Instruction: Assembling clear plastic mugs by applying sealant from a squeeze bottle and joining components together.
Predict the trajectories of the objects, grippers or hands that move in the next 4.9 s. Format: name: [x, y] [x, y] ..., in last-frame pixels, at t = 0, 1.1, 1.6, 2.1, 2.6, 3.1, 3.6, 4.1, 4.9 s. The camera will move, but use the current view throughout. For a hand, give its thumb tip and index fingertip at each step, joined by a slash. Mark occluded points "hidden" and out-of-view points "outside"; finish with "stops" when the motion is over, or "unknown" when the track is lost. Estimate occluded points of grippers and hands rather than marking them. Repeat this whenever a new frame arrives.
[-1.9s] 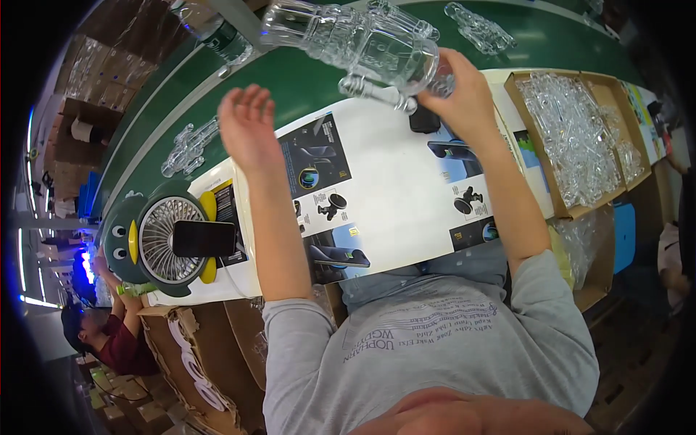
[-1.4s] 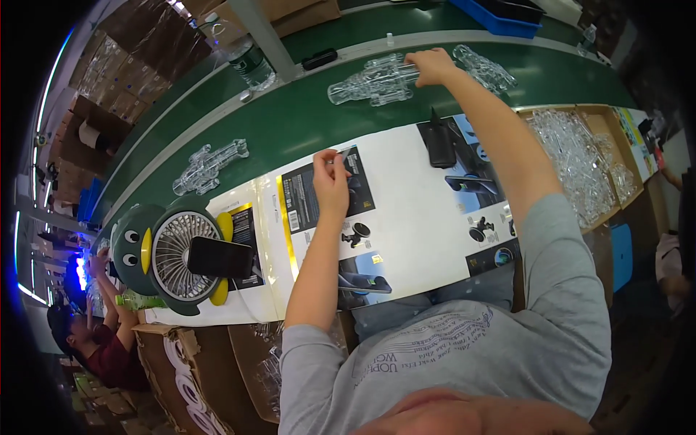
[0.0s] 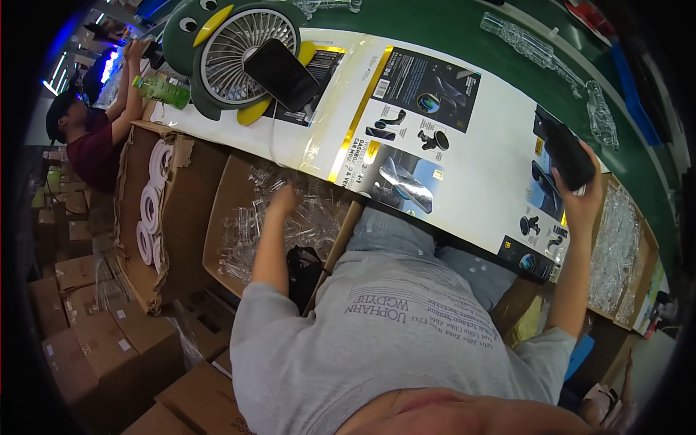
black squeeze bottle: [569, 156] [556, 201] [554, 210] [552, 215] [565, 271] [565, 273] [569, 276] [573, 282] [576, 279]
clear plastic mug base with legs: hidden [290, 229] [410, 145] [442, 147] [443, 207] [445, 212] [445, 215] [439, 216] [449, 228]
left hand: [300, 199]/[292, 193] [274, 213]/[277, 209] [390, 145]/[387, 129] [433, 168]/[440, 130] [458, 219]/[460, 179] [461, 224]/[464, 184] [462, 226]/[464, 186] [453, 229]/[456, 190] [458, 247]/[464, 200]
right hand: [557, 172]/[576, 143] [568, 204]/[557, 184] [567, 206]/[558, 193] [562, 212]/[557, 199] [561, 278]/[552, 246] [561, 278]/[549, 246] [566, 283]/[553, 250] [568, 293]/[559, 261] [574, 288]/[563, 259]

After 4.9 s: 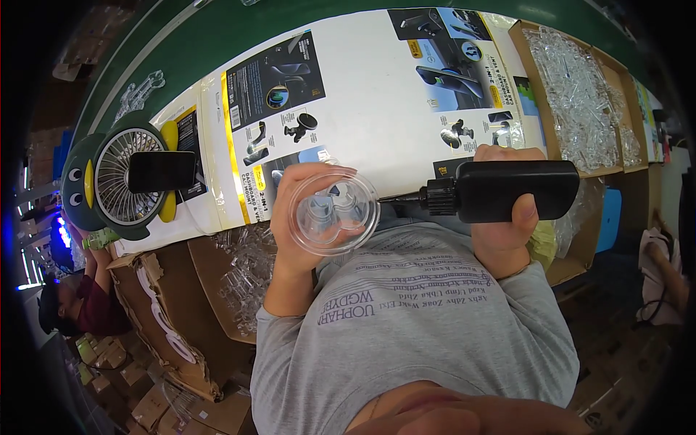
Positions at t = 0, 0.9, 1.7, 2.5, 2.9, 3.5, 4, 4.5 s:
black squeeze bottle: [511, 191] [511, 194] [503, 198] [502, 198] [500, 197] [497, 196] [490, 196] [484, 192]
clear plastic mug base with legs: [335, 211] [330, 207] [325, 214] [326, 234] [328, 246] [331, 266] [333, 279] [339, 288]
left hand: [362, 220]/[332, 175] [329, 223]/[312, 167] [309, 214]/[318, 171] [312, 225]/[338, 200] [322, 235]/[342, 215] [321, 253]/[352, 235] [317, 261]/[360, 255] [335, 269]/[359, 266]
right hand: [525, 199]/[499, 161] [527, 199]/[500, 167] [524, 209]/[486, 168] [516, 218]/[478, 163] [517, 211]/[478, 162] [519, 205]/[474, 171] [514, 201]/[467, 170] [505, 198]/[461, 168]

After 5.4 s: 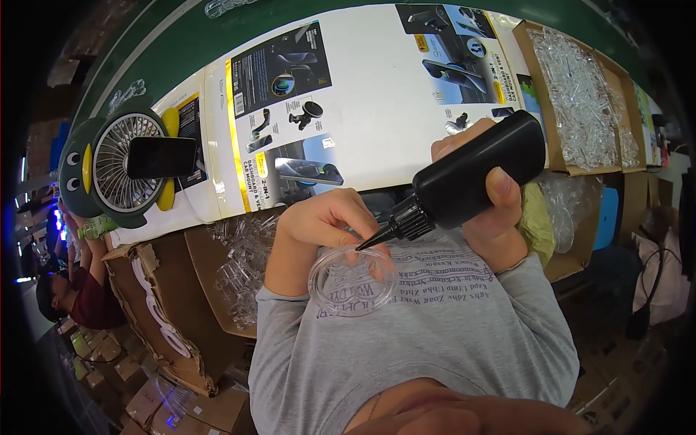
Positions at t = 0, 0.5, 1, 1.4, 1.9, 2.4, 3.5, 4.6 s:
black squeeze bottle: [475, 173] [495, 102] [466, 27] stops
clear plastic mug body with arms: hidden outside outside outside outside outside [259, 53] [261, 52]
clear plastic mug base with legs: [352, 278] [326, 240] [303, 147] [338, 63] outside outside [355, 67] [354, 68]
left hand: [354, 259]/[382, 254] [325, 226]/[362, 218] [281, 143]/[297, 115] [308, 56]/[314, 37] [301, 44]/[311, 47] [303, 47]/[312, 43] [209, 66]/[233, 42] [209, 57]/[228, 32]
right hand: [496, 164]/[452, 151] [487, 103]/[491, 65] [482, 36]/[463, 11] [350, 106]/[346, 69] outside outside [367, 97]/[365, 54] [369, 98]/[355, 51]

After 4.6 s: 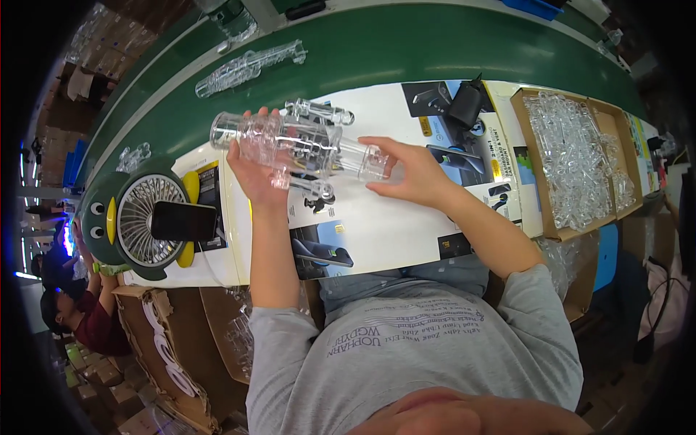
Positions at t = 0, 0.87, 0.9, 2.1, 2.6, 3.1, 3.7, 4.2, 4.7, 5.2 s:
clear plastic mug body with arms: [281, 142] [303, 259] [302, 258] [457, 27] [462, 31] [433, 28] stops
clear plastic mug base with legs: [364, 161] [361, 222] [362, 219] [510, 26] [509, 37] [487, 31] stops
left hand: [232, 140]/[248, 113] [320, 381]/[218, 296] [318, 381]/[217, 295] [370, 144]/[368, 128] [372, 150]/[370, 136] [373, 145]/[373, 133] [353, 332]/[355, 331] [254, 356]/[249, 356] [247, 344]/[232, 346] [264, 331]/[245, 332]
right hand: [378, 189]/[365, 142] [369, 234]/[359, 206] [369, 231]/[361, 202] [506, 39]/[493, 20] [503, 35]/[495, 25] [523, 23]/[510, 4] [434, 249]/[422, 231] [419, 226]/[415, 213] unknown

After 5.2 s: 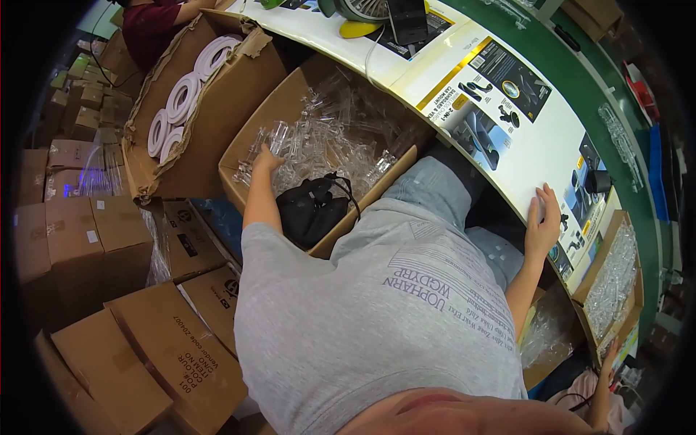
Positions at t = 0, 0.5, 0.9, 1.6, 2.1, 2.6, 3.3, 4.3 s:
clear plastic mug base with legs: hidden [275, 140] [388, 88] [530, 233] [580, 248] [596, 238] [597, 229] [605, 238]
clear plastic mug base with legs: hidden hidden hidden [557, 160] [585, 214] hidden hidden [613, 215]
left hand: [283, 162]/[265, 147] [278, 160]/[263, 145] [379, 130]/[368, 85] [535, 204]/[539, 190] [525, 258]/[531, 254] [454, 157]/[459, 155] [275, 135]/[276, 121] [277, 106]/[262, 80]
right hand: [538, 200]/[541, 191] [537, 206]/[541, 195] [508, 200]/[523, 170] [538, 240]/[520, 217] [585, 259]/[581, 228] [584, 244]/[600, 246] [607, 242]/[615, 238] [586, 210]/[598, 203]

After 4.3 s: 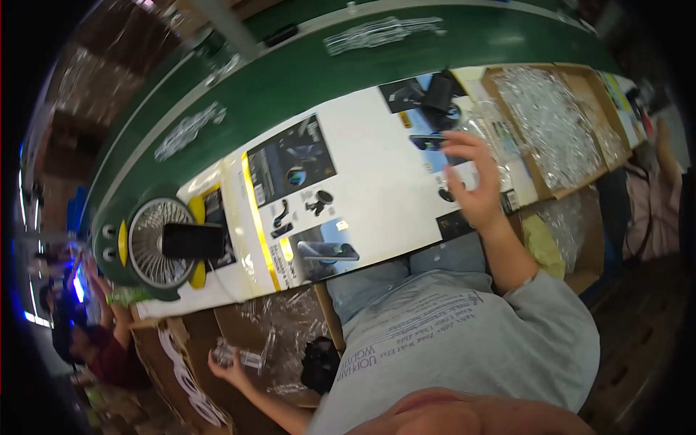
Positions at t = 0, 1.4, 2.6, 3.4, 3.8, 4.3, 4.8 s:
clear plastic mug base with legs: [497, 128] [497, 128] [497, 128] [489, 132] [391, 136] [299, 154] [299, 154]
clear plastic mug base with legs: [471, 130] [453, 159] [264, 166] [270, 158] stops
clear plastic mug base with legs: [239, 357] [397, 188] [229, 194] [244, 182] [237, 189] stops
left hand: [235, 352]/[210, 350] [402, 228]/[397, 190] [234, 218]/[217, 201] [270, 213]/[247, 196] [270, 277]/[263, 268] [294, 323]/[282, 319] [313, 334]/[311, 319]
right hand: [446, 170]/[446, 152] [456, 208]/[451, 187] [293, 194]/[269, 177] [495, 166]/[495, 144] [410, 166]/[404, 144] [340, 189]/[323, 164] [382, 189]/[373, 177]

